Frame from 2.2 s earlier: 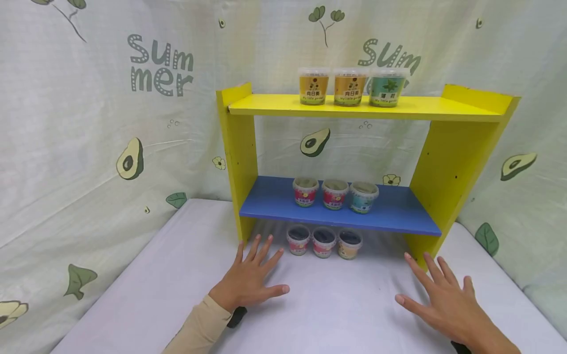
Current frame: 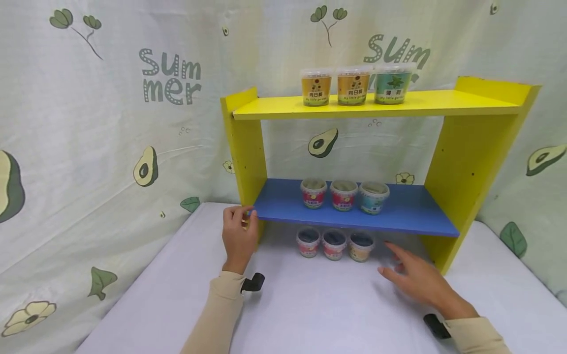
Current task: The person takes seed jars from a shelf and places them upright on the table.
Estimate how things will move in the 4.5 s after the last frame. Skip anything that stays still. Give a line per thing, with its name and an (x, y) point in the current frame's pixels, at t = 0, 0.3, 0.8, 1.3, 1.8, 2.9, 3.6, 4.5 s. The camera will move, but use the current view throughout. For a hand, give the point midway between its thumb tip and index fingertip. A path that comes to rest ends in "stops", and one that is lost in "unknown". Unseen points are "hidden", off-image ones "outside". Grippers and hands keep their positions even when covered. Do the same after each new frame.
seed jar with pale orange label: (361, 246) (361, 246) (361, 246) (361, 246) (361, 248) (361, 248) (363, 246) (381, 257)
right hand: (387, 260) (387, 259) (381, 249) (377, 244) (370, 246) (367, 243) (370, 240) (389, 250)

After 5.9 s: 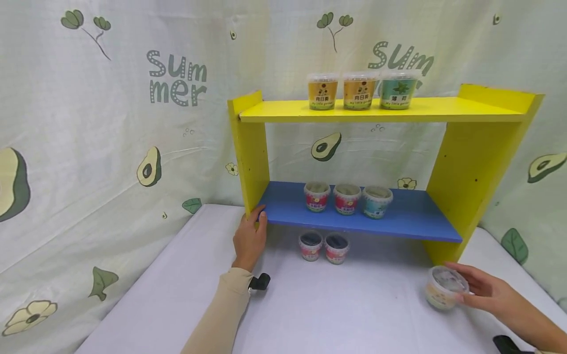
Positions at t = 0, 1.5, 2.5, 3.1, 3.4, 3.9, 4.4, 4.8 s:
seed jar with pale orange label: (446, 288) (471, 300) (467, 296) stops
right hand: (457, 280) (483, 288) (479, 287) (483, 282) (501, 268) (486, 250) (425, 249) (397, 249)

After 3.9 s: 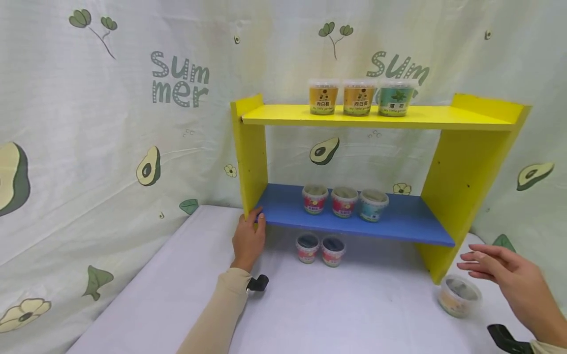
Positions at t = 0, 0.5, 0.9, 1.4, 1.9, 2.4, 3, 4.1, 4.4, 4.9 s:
right hand: (477, 253) (420, 251) (392, 251) (381, 252) (373, 251) (357, 247) (341, 247) stops

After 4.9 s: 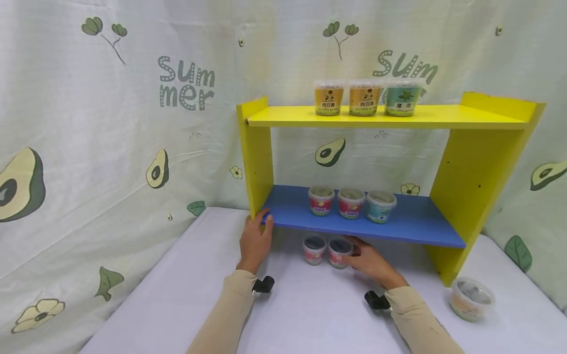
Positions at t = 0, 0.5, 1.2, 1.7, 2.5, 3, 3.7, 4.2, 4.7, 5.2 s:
seed jar with pink label: (340, 253) (341, 254) (355, 260) (369, 266) (394, 270) (407, 270) (423, 272) (431, 277) (428, 278) (424, 282)
right hand: (344, 249) (345, 249) (360, 254) (375, 260) (402, 265) (416, 263) (433, 264) (440, 267) (434, 271) (431, 275)

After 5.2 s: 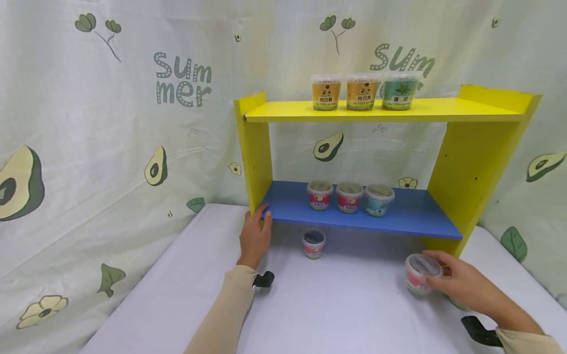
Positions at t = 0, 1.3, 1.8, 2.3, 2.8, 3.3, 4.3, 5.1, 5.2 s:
seed jar with pink label: (422, 274) (423, 280) (425, 282) (426, 282) (427, 284) stops
right hand: (428, 267) (427, 276) (429, 280) (429, 279) (430, 283) (429, 277) (375, 258) (348, 247) (344, 246)

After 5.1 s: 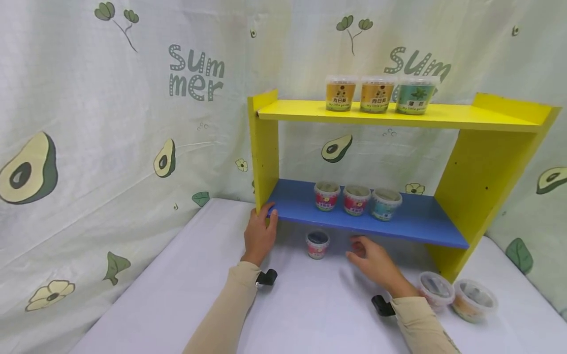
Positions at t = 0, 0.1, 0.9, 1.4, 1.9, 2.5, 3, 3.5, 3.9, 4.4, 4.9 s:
seed jar with pink label: (317, 244) (317, 244) (317, 244) (317, 244) (317, 245) (321, 244) (326, 246) (334, 251) (344, 256) (358, 268) (374, 280)
right hand: (352, 249) (349, 248) (326, 241) (321, 241) (322, 242) (325, 240) (331, 243) (339, 249) (350, 255) (366, 268) (381, 280)

